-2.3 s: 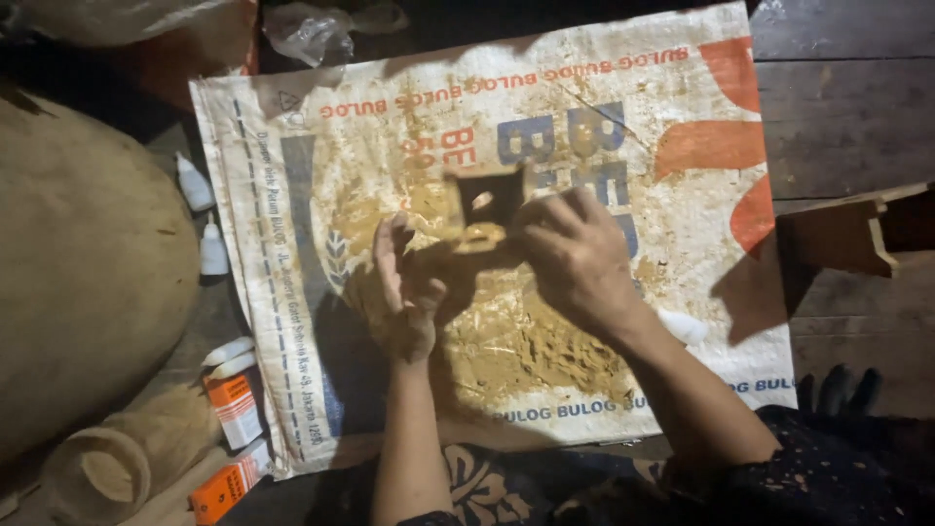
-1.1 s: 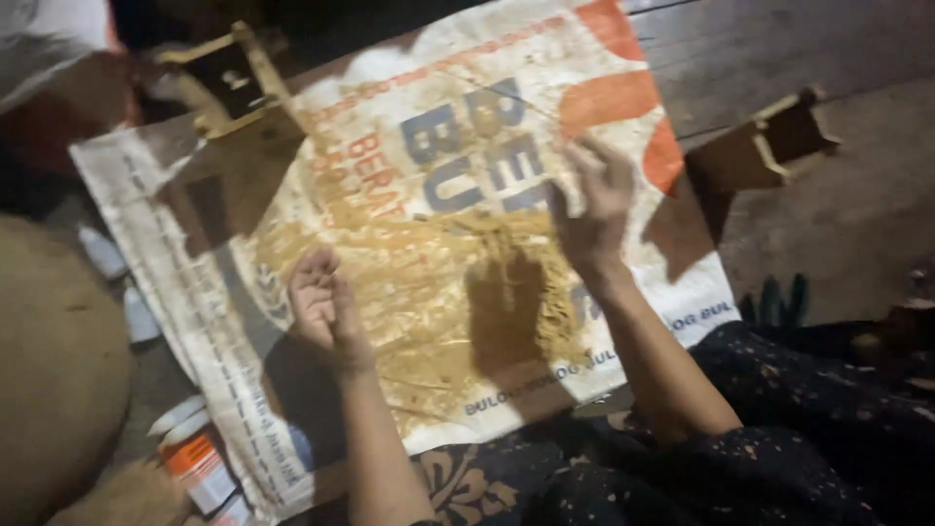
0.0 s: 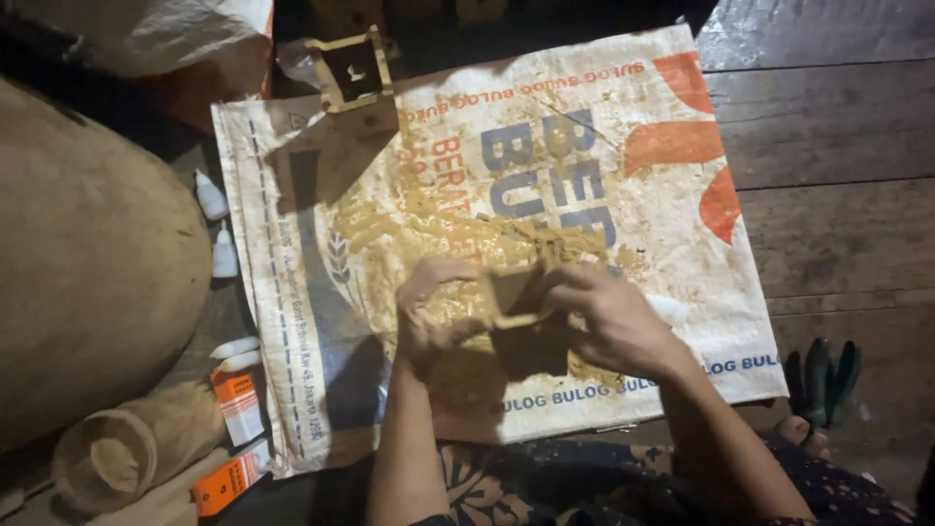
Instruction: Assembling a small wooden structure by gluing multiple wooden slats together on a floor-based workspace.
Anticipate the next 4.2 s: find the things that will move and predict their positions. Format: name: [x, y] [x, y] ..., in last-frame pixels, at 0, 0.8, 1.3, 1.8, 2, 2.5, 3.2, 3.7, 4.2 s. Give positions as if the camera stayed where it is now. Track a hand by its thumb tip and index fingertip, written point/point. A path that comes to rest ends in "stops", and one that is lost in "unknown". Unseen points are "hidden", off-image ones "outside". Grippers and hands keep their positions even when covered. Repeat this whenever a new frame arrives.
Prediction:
small wooden slat box: [519, 297] [361, 249] [410, 255] [492, 284] [501, 286] [507, 292] stops
left hand: [496, 319]/[474, 275] [363, 266]/[356, 273] [414, 271]/[401, 270] [483, 308]/[460, 325] [478, 313]/[467, 303] [484, 309]/[474, 291] [489, 316]/[480, 301] [485, 314]/[476, 300] [491, 312]/[474, 296]
right hand: [554, 322]/[546, 319] [496, 348]/[496, 307] [552, 294]/[556, 256] [552, 298]/[557, 297] [572, 289]/[577, 290] [564, 286]/[569, 275] [540, 284]/[544, 265] [544, 270]/[548, 255] [591, 285]/[582, 273]

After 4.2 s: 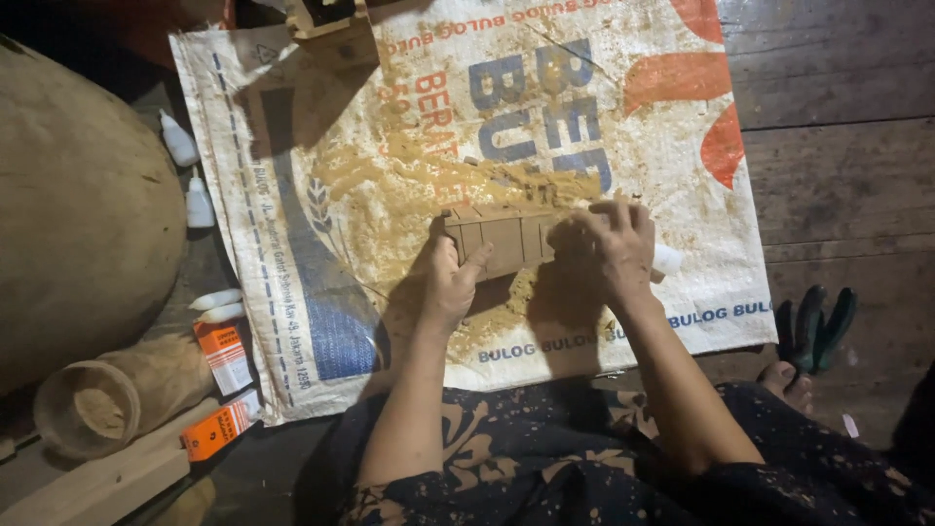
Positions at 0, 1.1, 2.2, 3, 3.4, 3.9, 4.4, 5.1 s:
small wooden slat box: [500, 238] [499, 238] [504, 239] [506, 242] [506, 241] [470, 228] [511, 246] [509, 245]
left hand: [484, 259]/[466, 243] [495, 270]/[479, 255] [502, 268]/[478, 251] [508, 272]/[488, 258] [513, 277]/[484, 253] [479, 251]/[451, 245] [514, 277]/[491, 261] [498, 288]/[492, 255]
right hand: [587, 230]/[579, 217] [528, 207]/[539, 198] [562, 217]/[566, 220] [522, 216]/[529, 208] [523, 206]/[534, 184] [585, 291]/[588, 266] [540, 239]/[543, 237] [510, 223]/[521, 206]

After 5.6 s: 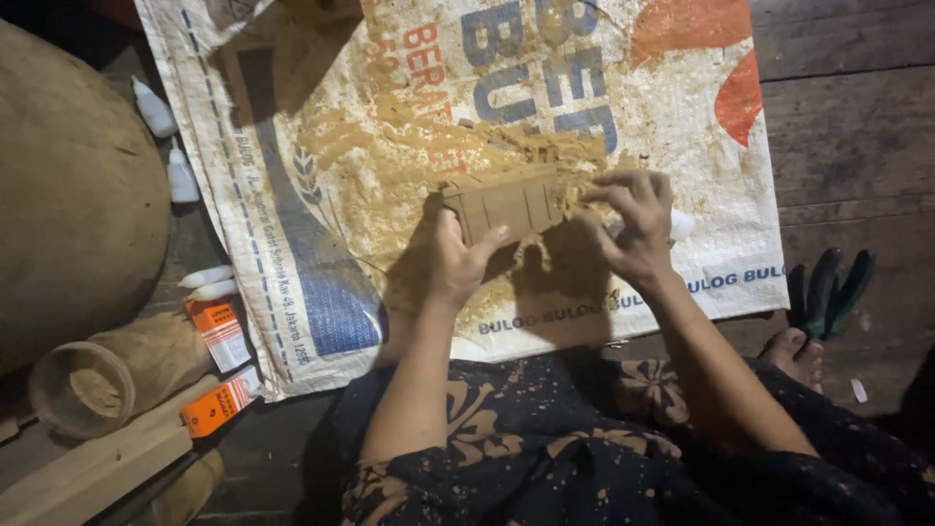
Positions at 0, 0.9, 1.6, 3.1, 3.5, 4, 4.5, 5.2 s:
small wooden slat box: [503, 203] [508, 215] [506, 220] [511, 220] [510, 217] [512, 223] [527, 215] [508, 223]
left hand: [503, 236]/[478, 222] [502, 267]/[489, 223] [496, 265]/[491, 245] [514, 255]/[494, 235] [515, 256]/[496, 232] [497, 262]/[496, 235] [522, 253]/[496, 225] [502, 252]/[491, 224]
right hand: [573, 213]/[584, 201] [517, 214]/[524, 212] [500, 193]/[508, 175] [531, 194]/[540, 191] [523, 199]/[532, 181] [497, 189]/[500, 168] [590, 236]/[587, 225] [508, 197]/[507, 191]

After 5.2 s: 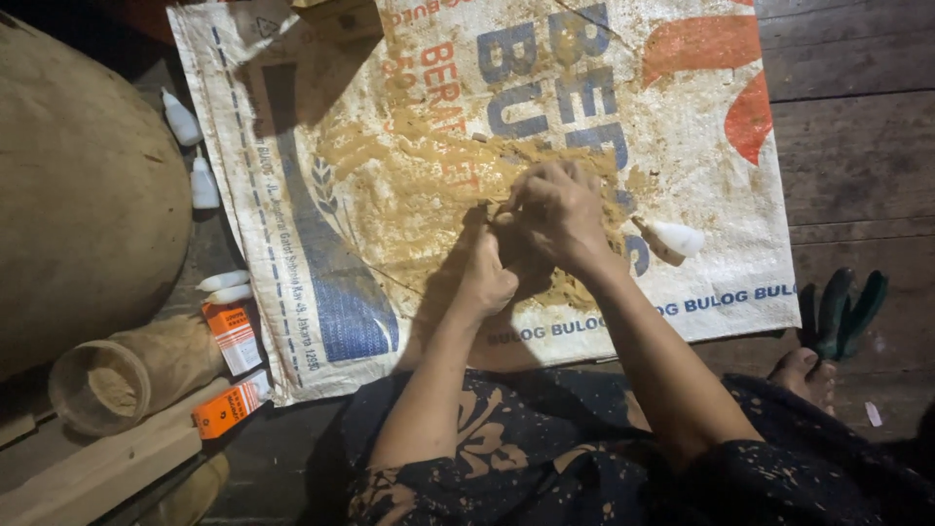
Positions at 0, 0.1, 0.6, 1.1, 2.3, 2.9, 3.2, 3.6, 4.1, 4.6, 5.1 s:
small wooden slat box: [520, 237] [520, 234] [521, 237] [540, 230] [523, 232] [533, 228] [532, 229] [533, 228] [539, 224] [536, 225] [532, 228]
left hand: [514, 266]/[503, 237] [506, 271]/[503, 243] [507, 272]/[505, 252] [532, 263]/[510, 243] [499, 279]/[505, 237] [527, 269]/[507, 232] [535, 264]/[513, 237] stops
right hand: [522, 211]/[522, 205] [524, 202]/[522, 197] [506, 200]/[509, 184] [608, 237]/[606, 234] [522, 187]/[524, 184] [549, 183]/[557, 182] [567, 204]/[574, 190] [581, 184]/[579, 170] [617, 240]/[619, 230] [621, 225]/[621, 223] [555, 206]/[560, 187]

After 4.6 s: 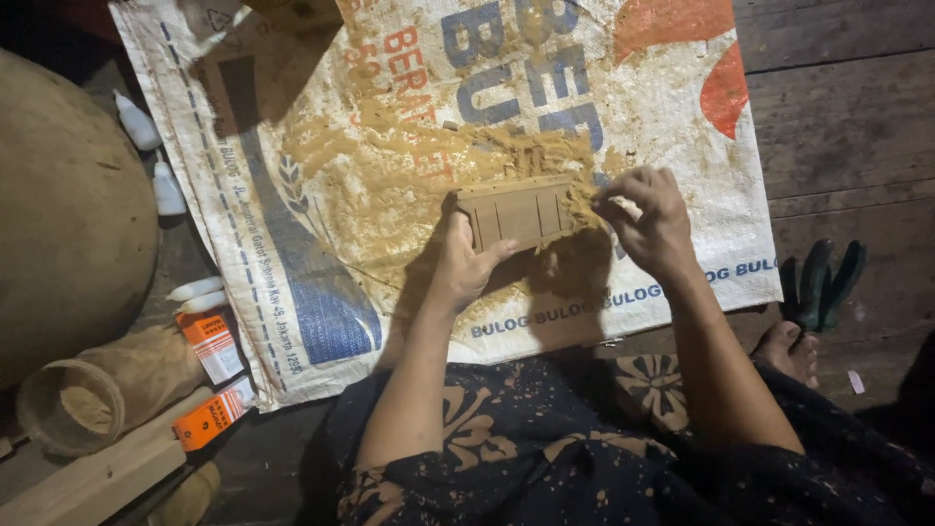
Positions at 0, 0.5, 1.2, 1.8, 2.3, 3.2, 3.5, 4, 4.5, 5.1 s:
small wooden slat box: [514, 213] [510, 217] [510, 215] [511, 216] [514, 216] [500, 231] [500, 230] [514, 210] [501, 202] [492, 198]
white glue bottle: [652, 222] [652, 222] [652, 222] [652, 222] [652, 222] [652, 222] [652, 222] [652, 222] [658, 218] [538, 251]
left hand: [504, 251]/[480, 221] [511, 253]/[486, 220] [513, 251]/[490, 222] [523, 252]/[498, 226] [512, 248]/[488, 218] [494, 261]/[482, 222] [490, 266]/[482, 235] [515, 248]/[490, 213] [503, 239]/[474, 216] [489, 227]/[463, 202]
right hand: [599, 209]/[599, 207] [531, 193]/[535, 173] [523, 191]/[531, 168] [544, 188]/[550, 165] [579, 163]/[579, 159] [484, 206]/[489, 200] [474, 196]/[468, 168] [627, 179]/[634, 175] [617, 224]/[631, 218] [533, 252]/[537, 227]

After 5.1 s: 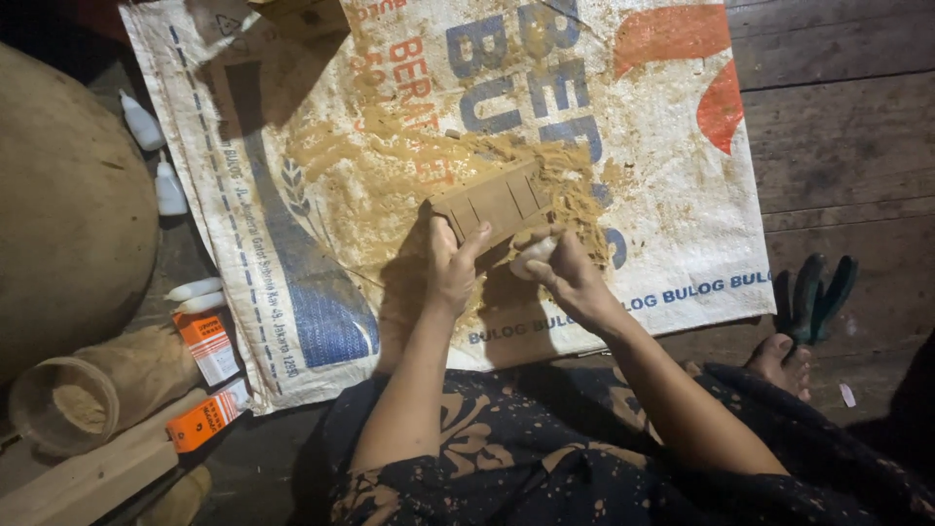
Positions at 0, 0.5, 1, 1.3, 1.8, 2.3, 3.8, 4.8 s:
white glue bottle: [535, 256] [619, 184] [803, 46] [792, 39] [743, 55] [692, 92] [446, 233] [445, 234]
left hand: [487, 233]/[461, 208] [464, 217]/[461, 211] [451, 209]/[462, 214] [445, 207]/[433, 198] [441, 207]/[429, 196] [444, 206]/[431, 200] [413, 227]/[461, 204] [414, 222]/[484, 207]
right hand: [529, 258]/[533, 234] [609, 197]/[611, 171] [775, 77]/[793, 34] [778, 63]/[794, 22] [719, 73]/[744, 59] [667, 104]/[691, 88] [492, 236]/[489, 221] [482, 239]/[486, 229]

